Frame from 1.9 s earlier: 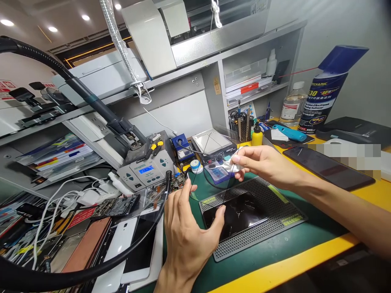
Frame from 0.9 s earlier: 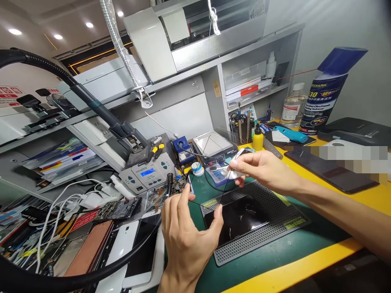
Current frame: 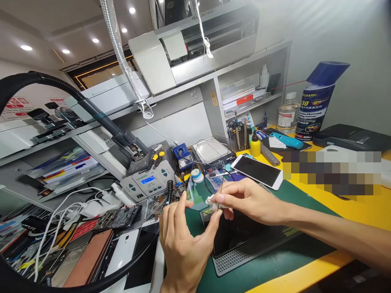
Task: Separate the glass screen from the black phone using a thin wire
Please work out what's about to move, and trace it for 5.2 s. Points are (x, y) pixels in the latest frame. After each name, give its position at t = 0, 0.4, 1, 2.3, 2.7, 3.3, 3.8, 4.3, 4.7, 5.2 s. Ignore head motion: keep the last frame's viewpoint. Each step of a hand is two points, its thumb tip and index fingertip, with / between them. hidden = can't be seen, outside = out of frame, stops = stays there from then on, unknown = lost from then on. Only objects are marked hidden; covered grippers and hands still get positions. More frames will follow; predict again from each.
small white wipe: (213, 201) (216, 206) (219, 206) (221, 204) (218, 193) (220, 198) (220, 199) (220, 192) (224, 194) (226, 187)
right hand: (215, 201)/(216, 214) (217, 202)/(218, 214) (221, 207)/(224, 212) (218, 209)/(223, 211) (224, 200)/(215, 192) (225, 201)/(224, 201) (223, 200)/(227, 203) (225, 191)/(225, 194) (224, 194)/(226, 195) (225, 180)/(230, 193)

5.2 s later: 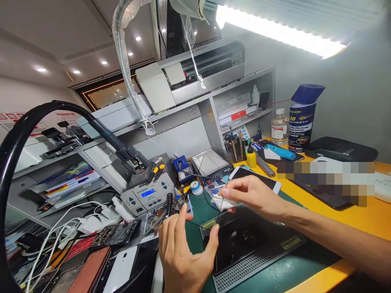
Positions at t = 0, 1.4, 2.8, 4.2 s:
clear glass screen panel: (207, 188) (206, 197) (197, 218) (205, 204)
small white wipe: (222, 199) (228, 199) (230, 211) hidden
left hand: (207, 224)/(188, 204) (206, 223)/(188, 205) (195, 220)/(172, 206) (206, 221)/(200, 209)
right hand: (220, 192)/(225, 205) (224, 181)/(224, 198) (237, 208)/(227, 202) (218, 197)/(212, 201)

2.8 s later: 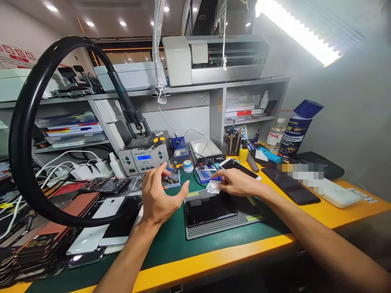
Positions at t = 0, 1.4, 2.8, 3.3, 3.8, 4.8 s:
clear glass screen panel: (187, 179) (197, 169) (200, 174) (204, 187) (193, 178) (190, 177)
left hand: (184, 181)/(169, 163) (193, 184)/(193, 168) (180, 179)/(179, 165) (194, 190)/(190, 167) (163, 166)/(166, 166) (168, 170)/(172, 173)
right hand: (220, 185)/(212, 180) (209, 165)/(203, 170) (218, 191)/(212, 160) (207, 214)/(201, 183) (211, 180)/(209, 180) (210, 174)/(214, 184)

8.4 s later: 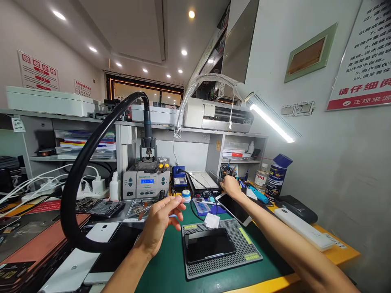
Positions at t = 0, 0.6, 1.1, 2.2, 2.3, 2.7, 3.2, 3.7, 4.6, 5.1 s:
clear glass screen panel: (186, 205) (171, 200) (172, 201) (214, 221) (218, 229) (220, 236) (221, 230) (214, 223) (179, 192) (170, 195)
left hand: (181, 196)/(187, 201) (167, 190)/(170, 193) (164, 189)/(165, 193) (191, 213)/(191, 206) (208, 241)/(208, 213) (209, 256)/(213, 225) (210, 241)/(208, 210) (159, 216)/(157, 204) (170, 197)/(175, 196) (163, 200)/(169, 196)
right hand: (220, 184)/(222, 179) (202, 185)/(202, 180) (204, 189)/(204, 182) (234, 213)/(232, 218) (236, 217)/(234, 223) (235, 223)/(233, 230) (235, 223)/(229, 219) (225, 222)/(219, 222) (204, 224)/(201, 224) (223, 182)/(225, 178)

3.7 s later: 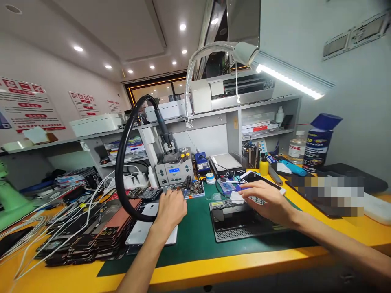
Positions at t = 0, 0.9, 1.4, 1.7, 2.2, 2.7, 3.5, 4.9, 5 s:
clear glass screen panel: (235, 199) (198, 176) (191, 180) (190, 176) (190, 174) (190, 182) (215, 186) (207, 188) (207, 188)
left hand: (188, 197)/(185, 188) (190, 181)/(195, 180) (186, 184)/(191, 180) (185, 182)/(188, 180) (186, 181)/(186, 176) (182, 177)/(181, 177) (189, 179)/(193, 179) stops
right hand: (246, 198)/(241, 199) (228, 201)/(225, 201) (246, 161)/(248, 157) (244, 163)/(247, 159) (246, 160)/(248, 156) (248, 148)/(250, 145) (238, 179)/(235, 173) (231, 191)/(221, 188) (231, 191)/(222, 188)

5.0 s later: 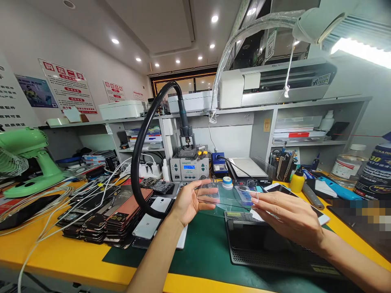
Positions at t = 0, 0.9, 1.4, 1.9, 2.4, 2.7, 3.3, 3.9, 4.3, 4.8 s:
clear glass screen panel: (227, 196) (227, 196) (221, 188) (224, 189) (227, 190) (241, 204) (228, 195) (226, 191) (238, 201) (234, 207)
left hand: (204, 179)/(210, 181) (207, 182)/(211, 183) (206, 183)/(207, 180) (208, 184)/(210, 179) (210, 184)/(211, 181) (223, 189)/(223, 188) (212, 187)/(212, 190) (211, 185)/(210, 186) (225, 192)/(224, 194) (221, 191)/(233, 195)
right hand: (259, 207)/(250, 202) (257, 209)/(249, 205) (261, 193)/(249, 179) (257, 205)/(242, 195) (267, 202)/(247, 196) (266, 182)/(234, 192) (262, 190)/(245, 192) (260, 185)/(254, 188) (262, 193)/(243, 192) (250, 206)/(243, 201)

